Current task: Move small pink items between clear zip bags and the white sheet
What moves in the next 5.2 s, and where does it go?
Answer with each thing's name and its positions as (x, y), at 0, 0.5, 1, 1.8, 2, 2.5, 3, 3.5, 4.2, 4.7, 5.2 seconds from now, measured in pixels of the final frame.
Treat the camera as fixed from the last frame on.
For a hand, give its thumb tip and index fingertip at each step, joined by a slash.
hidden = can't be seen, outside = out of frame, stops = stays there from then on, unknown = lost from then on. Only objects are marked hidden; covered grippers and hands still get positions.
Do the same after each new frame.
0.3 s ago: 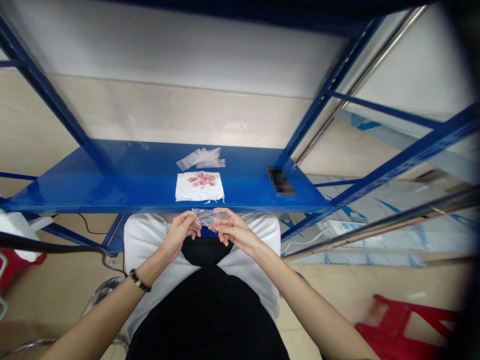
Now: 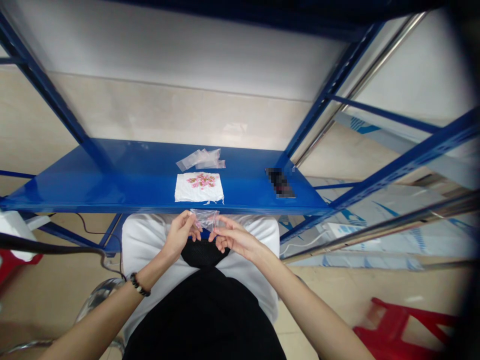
small clear zip bag: (206, 219) (205, 216) (207, 226) (205, 233) (207, 235) (206, 237) (190, 223) (188, 218) (192, 220) (191, 222) hidden
left hand: (198, 214)/(198, 221) (197, 212)/(195, 221) (200, 218)/(198, 226) (199, 221)/(201, 226) (204, 226)/(205, 225) (203, 225)/(205, 225) (184, 214)/(185, 215) (184, 208)/(185, 209) stops
right hand: (215, 230)/(210, 221) (221, 218)/(217, 214) (228, 211)/(216, 207) (220, 222)/(208, 222) (220, 224)/(210, 225) (216, 227)/(208, 226) (217, 227)/(218, 245) (200, 160)/(204, 172) (176, 180)/(183, 180) (179, 179)/(182, 180) (178, 172)/(183, 179)

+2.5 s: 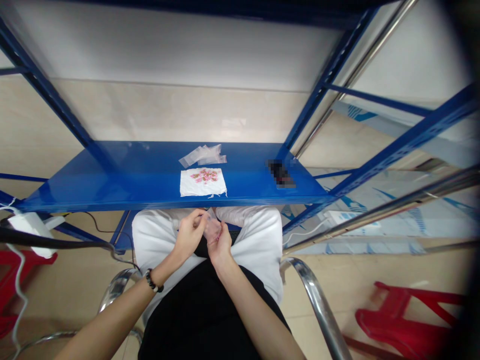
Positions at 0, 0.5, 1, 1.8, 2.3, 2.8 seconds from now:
small clear zip bag: (212, 228) (197, 216) (194, 211) (197, 213) (197, 214) hidden
left hand: (208, 216)/(211, 217) (190, 208)/(191, 208) (189, 202)/(191, 203) stops
right hand: (221, 219)/(213, 218) (222, 218)/(224, 235) (201, 157)/(206, 168) (180, 176)/(187, 176) (183, 175)/(186, 176) (182, 169)/(187, 175)

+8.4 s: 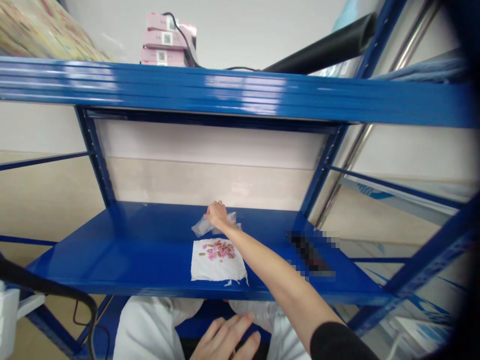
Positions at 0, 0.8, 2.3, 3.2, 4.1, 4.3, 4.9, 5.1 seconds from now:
small clear zip bag: hidden outside (209, 324) (210, 323) (209, 348) (206, 345) (208, 354) (214, 355)
small pink item: hidden hidden hidden hidden (234, 252) (232, 252) (224, 300) (222, 335)
left hand: (244, 352)/(257, 335) (229, 322)/(250, 344) (221, 322)/(221, 320) (233, 327)/(226, 318) (222, 309)/(221, 320) (220, 306)/(220, 317) (235, 333)/(230, 333) outside/(237, 351)
right hand: (206, 215)/(208, 216) (241, 331)/(235, 333) (242, 280)/(232, 277) (214, 311)/(213, 311) (235, 250)/(233, 252) (234, 254)/(233, 255) (227, 296)/(228, 299) (226, 334)/(226, 338)

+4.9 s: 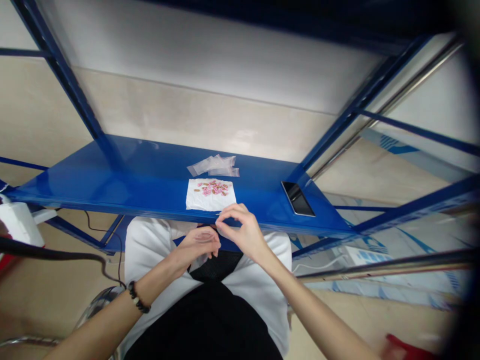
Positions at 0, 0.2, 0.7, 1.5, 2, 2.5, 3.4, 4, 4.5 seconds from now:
small clear zip bag: (200, 254) (204, 255) (206, 263) (202, 259) (199, 254) (201, 264) (199, 252) stops
small pink item: (217, 223) (212, 244) hidden hidden hidden hidden hidden hidden hidden
left hand: (224, 244)/(219, 244) (226, 260)/(223, 254) (228, 255)/(228, 254) (224, 244)/(219, 248) (218, 232)/(215, 240) (225, 256)/(222, 254) (211, 230)/(212, 237) (212, 229)/(211, 235) (216, 235)/(212, 237)
right hand: (220, 221)/(221, 222) (216, 244)/(215, 246) (218, 242)/(218, 244) (235, 201)/(232, 204) (230, 190)/(228, 191) (211, 243)/(210, 244) (236, 215)/(229, 213) (227, 192)/(225, 193) (222, 191)/(220, 193)

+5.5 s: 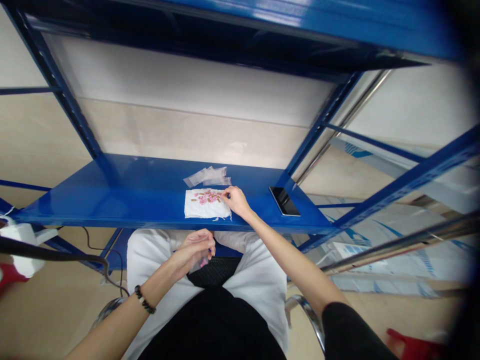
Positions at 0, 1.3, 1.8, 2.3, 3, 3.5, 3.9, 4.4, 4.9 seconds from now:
small clear zip bag: (199, 257) (198, 259) (199, 268) (224, 257) (218, 252) (222, 256) (220, 249) (221, 245) (223, 253)
left hand: (215, 242)/(210, 244) (218, 246)/(213, 247) (221, 258)/(217, 258) (227, 258)/(231, 254) (213, 235)/(214, 241) (219, 242)/(220, 249) (211, 235)/(211, 241) (215, 237)/(216, 245) (219, 242)/(219, 247)
right hand: (222, 197)/(221, 199) (222, 200)/(221, 204) (207, 248)/(207, 252) (230, 237)/(230, 232) (224, 239)/(224, 247) (221, 243)/(222, 252) (225, 237)/(224, 244) (226, 236)/(226, 244) (222, 242)/(223, 249)

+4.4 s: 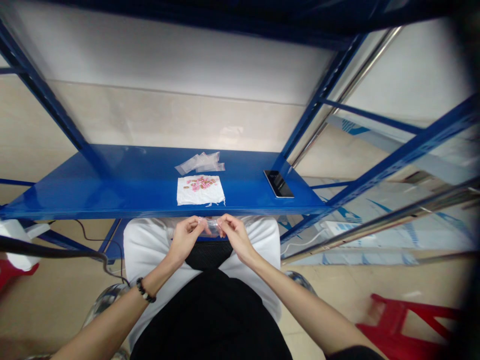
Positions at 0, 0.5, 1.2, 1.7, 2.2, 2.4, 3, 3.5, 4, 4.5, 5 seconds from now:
small clear zip bag: (211, 227) (213, 235) (216, 238) (212, 239) (211, 242) (219, 242) (210, 239) (247, 190) stops
black smartphone: (279, 184) (279, 184) (279, 184) (279, 184) (279, 184) (279, 184) (279, 184) (279, 184) (279, 184) (282, 181) (293, 177)
left hand: (208, 221)/(209, 229) (211, 225)/(212, 230) (211, 227)/(212, 235) (210, 225)/(209, 234) (212, 225)/(210, 235) (215, 229)/(213, 235) (206, 223)/(208, 231) (208, 224)/(214, 228) (216, 232)/(221, 234) (215, 232)/(221, 228) (217, 238)/(220, 225)
right hand: (219, 219)/(219, 228) (214, 225)/(216, 232) (213, 228)/(215, 235) (215, 224)/(216, 232) (215, 231)/(216, 233) (219, 230)/(220, 233) (216, 228)/(222, 234) (248, 178)/(246, 182) (274, 186)/(289, 180) (283, 180)/(282, 180) (292, 188)/(291, 172)

